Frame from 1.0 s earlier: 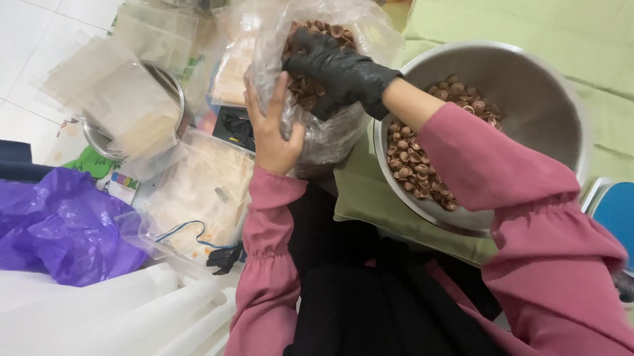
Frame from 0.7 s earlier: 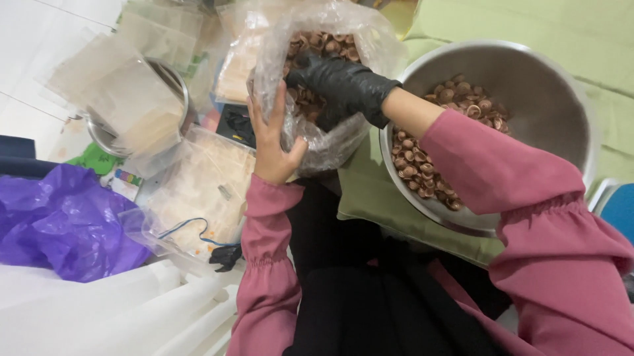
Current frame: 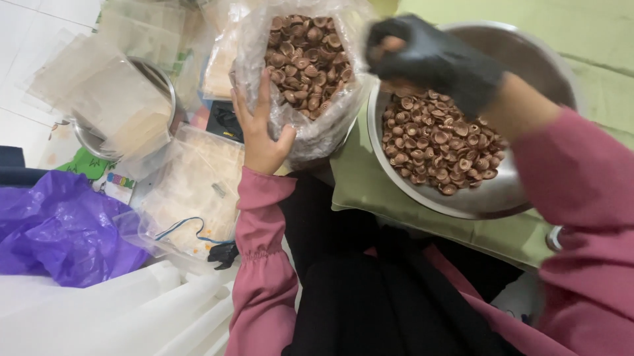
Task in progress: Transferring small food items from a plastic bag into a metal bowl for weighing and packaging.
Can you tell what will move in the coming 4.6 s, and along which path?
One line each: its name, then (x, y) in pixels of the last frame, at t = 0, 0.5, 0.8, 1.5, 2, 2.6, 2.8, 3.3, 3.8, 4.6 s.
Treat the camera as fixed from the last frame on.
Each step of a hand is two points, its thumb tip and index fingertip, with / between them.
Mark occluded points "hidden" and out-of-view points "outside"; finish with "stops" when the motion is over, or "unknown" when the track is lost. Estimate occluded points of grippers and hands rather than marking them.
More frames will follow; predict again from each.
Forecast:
left hand: (289, 129)/(267, 72) (291, 112)/(256, 68) (274, 64)/(210, 11) (243, 17)/(252, 12) (230, 33)/(211, 30) (289, 129)/(285, 94) (293, 136)/(291, 109) (333, 139)/(284, 102) (330, 123)/(263, 68) (325, 124)/(269, 67)
right hand: (370, 64)/(373, 67) (424, 92)/(426, 89) (291, 28)/outside (298, 4)/outside (335, 19)/(337, 32) (348, 11)/(353, 5) (324, 53)/(321, 26) (349, 116)/(339, 85) (350, 111)/(341, 77) (328, 108)/(282, 61)

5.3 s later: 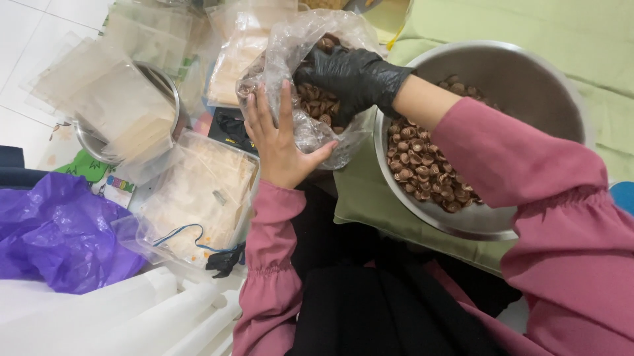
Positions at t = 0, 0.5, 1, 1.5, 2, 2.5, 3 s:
handful of chocolate cereal shells: hidden hidden hidden (311, 77) (326, 65) (412, 68) (448, 106)
right hand: (339, 127)/(295, 71) (322, 118)/(292, 79) (313, 116)/(291, 81) (300, 94)/(294, 80) (316, 84)/(305, 64) (399, 72)/(391, 58) (437, 122)/(422, 99)

